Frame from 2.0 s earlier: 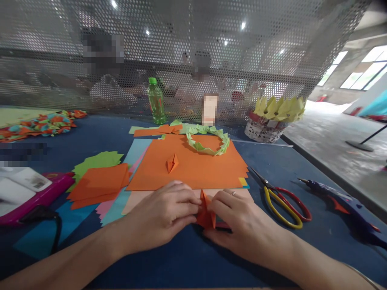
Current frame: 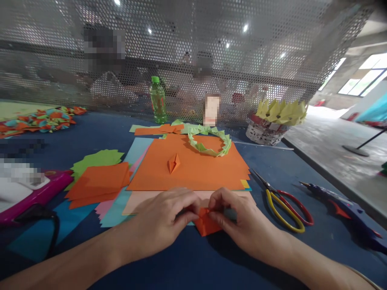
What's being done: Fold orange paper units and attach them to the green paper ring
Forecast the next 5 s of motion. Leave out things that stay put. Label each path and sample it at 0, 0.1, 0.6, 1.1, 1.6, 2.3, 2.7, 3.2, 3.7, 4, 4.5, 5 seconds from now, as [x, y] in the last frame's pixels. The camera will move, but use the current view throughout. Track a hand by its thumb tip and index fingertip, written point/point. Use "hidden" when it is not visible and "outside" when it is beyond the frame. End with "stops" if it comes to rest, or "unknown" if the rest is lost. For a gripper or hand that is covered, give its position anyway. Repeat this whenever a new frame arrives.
orange folded paper unit: [207, 222] [203, 214] [205, 204] [207, 203] [207, 204] [206, 203] [209, 202] [208, 202] [208, 201] [206, 202] [205, 203] [203, 200]
left hand: [191, 212]/[193, 217] [190, 206]/[191, 209] [191, 205]/[201, 207] [199, 216]/[207, 205] [203, 212]/[205, 214] [202, 208]/[202, 217] [201, 205]/[200, 213] [200, 205]/[200, 211] [201, 205]/[200, 209] [200, 203]/[198, 204] [196, 198]/[200, 201] [205, 205]/[200, 197]
right hand: [216, 215]/[213, 213] [217, 213]/[213, 213] [217, 209]/[207, 208] [219, 206]/[208, 202] [215, 209]/[215, 216] [214, 213]/[213, 216] [216, 206]/[216, 213] [215, 207]/[216, 211] [216, 210]/[213, 208] [216, 209]/[213, 208] [219, 210]/[214, 210] [215, 210]/[214, 211]

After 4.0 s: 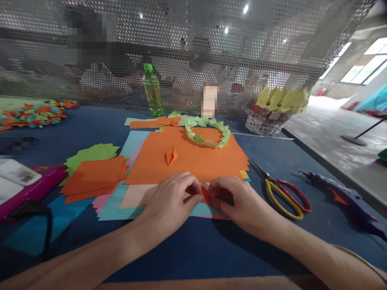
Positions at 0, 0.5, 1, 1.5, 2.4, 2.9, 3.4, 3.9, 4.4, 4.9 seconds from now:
orange folded paper unit: [205, 193] [203, 194] [201, 192] [201, 192] [201, 194] [199, 195] [200, 188] [206, 195] [209, 181] [210, 188]
left hand: [198, 194]/[197, 196] [194, 190]/[198, 193] [204, 197]/[199, 189] [201, 196]/[200, 188] [190, 194]/[200, 185] [196, 189]/[189, 183] [202, 191]/[193, 187] [208, 193]/[204, 185] [214, 195]/[205, 200] [214, 195]/[202, 201]
right hand: [215, 200]/[212, 199] [218, 201]/[213, 201] [214, 201]/[213, 201] [214, 199]/[213, 198] [221, 202]/[215, 197] [217, 204]/[212, 196] [212, 193]/[212, 195] [208, 199]/[217, 208] [222, 178]/[219, 172] [213, 189]/[215, 196]

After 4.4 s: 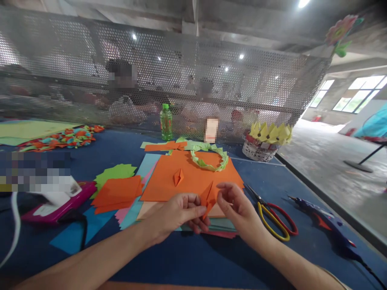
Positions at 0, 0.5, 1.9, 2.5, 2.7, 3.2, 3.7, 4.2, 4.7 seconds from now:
orange folded paper unit: [209, 199] [209, 205] [209, 205] [208, 206] [208, 205] [208, 209] [208, 209] [209, 207] [210, 210]
left hand: [212, 210]/[205, 215] [212, 210]/[203, 216] [214, 220]/[209, 224] [212, 221]/[206, 228] [212, 217]/[205, 227] [212, 220]/[207, 230] [213, 218]/[207, 231] [215, 225]/[207, 228] [212, 228]/[203, 231]
right hand: [219, 197]/[217, 192] [211, 207]/[214, 213] [211, 212]/[214, 218] [211, 214]/[211, 216] [213, 210]/[211, 212] [209, 216]/[211, 218] [209, 217]/[211, 219] [211, 215]/[212, 218] [209, 217]/[215, 202]

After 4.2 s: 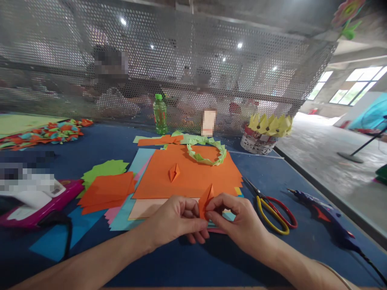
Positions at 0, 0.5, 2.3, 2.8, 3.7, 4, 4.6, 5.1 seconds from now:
orange folded paper unit: [206, 204] [208, 207] [193, 181] [186, 174] [177, 167] [157, 151] [170, 161] [185, 180]
left hand: [213, 224]/[205, 226] [209, 227]/[201, 229] [188, 187]/[184, 196] [181, 182]/[182, 183] [177, 176]/[175, 180] [160, 163]/[157, 168] [171, 168]/[166, 181] [179, 183]/[183, 176]
right hand: [209, 212]/[209, 215] [206, 215]/[213, 199] [203, 179]/[202, 176] [193, 185]/[191, 184] [195, 191]/[193, 189] [195, 192]/[192, 191] [195, 194]/[192, 193] [198, 191]/[194, 190]

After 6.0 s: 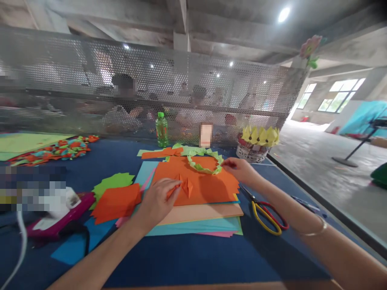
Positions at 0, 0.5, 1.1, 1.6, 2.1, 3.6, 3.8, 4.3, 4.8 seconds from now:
orange folded paper unit: [189, 187] [189, 187] [184, 188] [182, 190] [184, 195] hidden [189, 199] [190, 196] [191, 194]
green paper ring: [205, 163] [204, 165] [211, 165] [204, 179] stops
yellow paper crown: [260, 136] [260, 136] [260, 136] [260, 136] [258, 135] [211, 169] [211, 171] [212, 167] [217, 165]
left hand: [179, 186]/[182, 183] [173, 185]/[179, 180] [186, 195]/[189, 181] [180, 190]/[180, 186] [179, 182]/[183, 181] unknown
right hand: [222, 166]/[222, 165] [207, 177]/[207, 171] [217, 175]/[218, 171] [212, 201]/[208, 196] [254, 133]/[257, 130] [231, 188]/[227, 193] [228, 190]/[226, 194] [229, 188]/[227, 194] [230, 185]/[230, 191]

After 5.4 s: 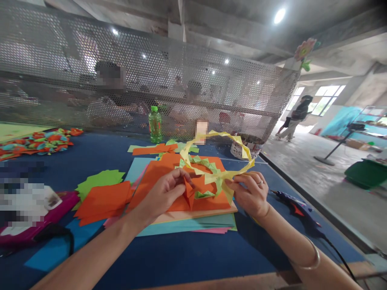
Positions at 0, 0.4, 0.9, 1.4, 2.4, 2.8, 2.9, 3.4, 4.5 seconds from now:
orange folded paper unit: [189, 193] [191, 191] [189, 189] [189, 187] [193, 175] [206, 177] [206, 179] [206, 184] [199, 190]
yellow paper crown: [217, 160] [238, 155] [261, 162] [239, 166] [244, 172] stops
left hand: [190, 186]/[190, 182] [190, 186]/[191, 182] [189, 183]/[188, 179] [189, 183]/[187, 178] [193, 174]/[192, 175] [204, 175]/[207, 177] [205, 178]/[208, 181] [208, 181]/[208, 185] [201, 198]/[198, 197]
right hand: [231, 180]/[226, 185] [256, 165]/[250, 165] [261, 158]/[263, 155] [237, 171]/[240, 170] [215, 192]/[207, 184] [221, 198]/[209, 198] [220, 198]/[208, 198] [210, 197]/[210, 198] [203, 201]/[208, 202]

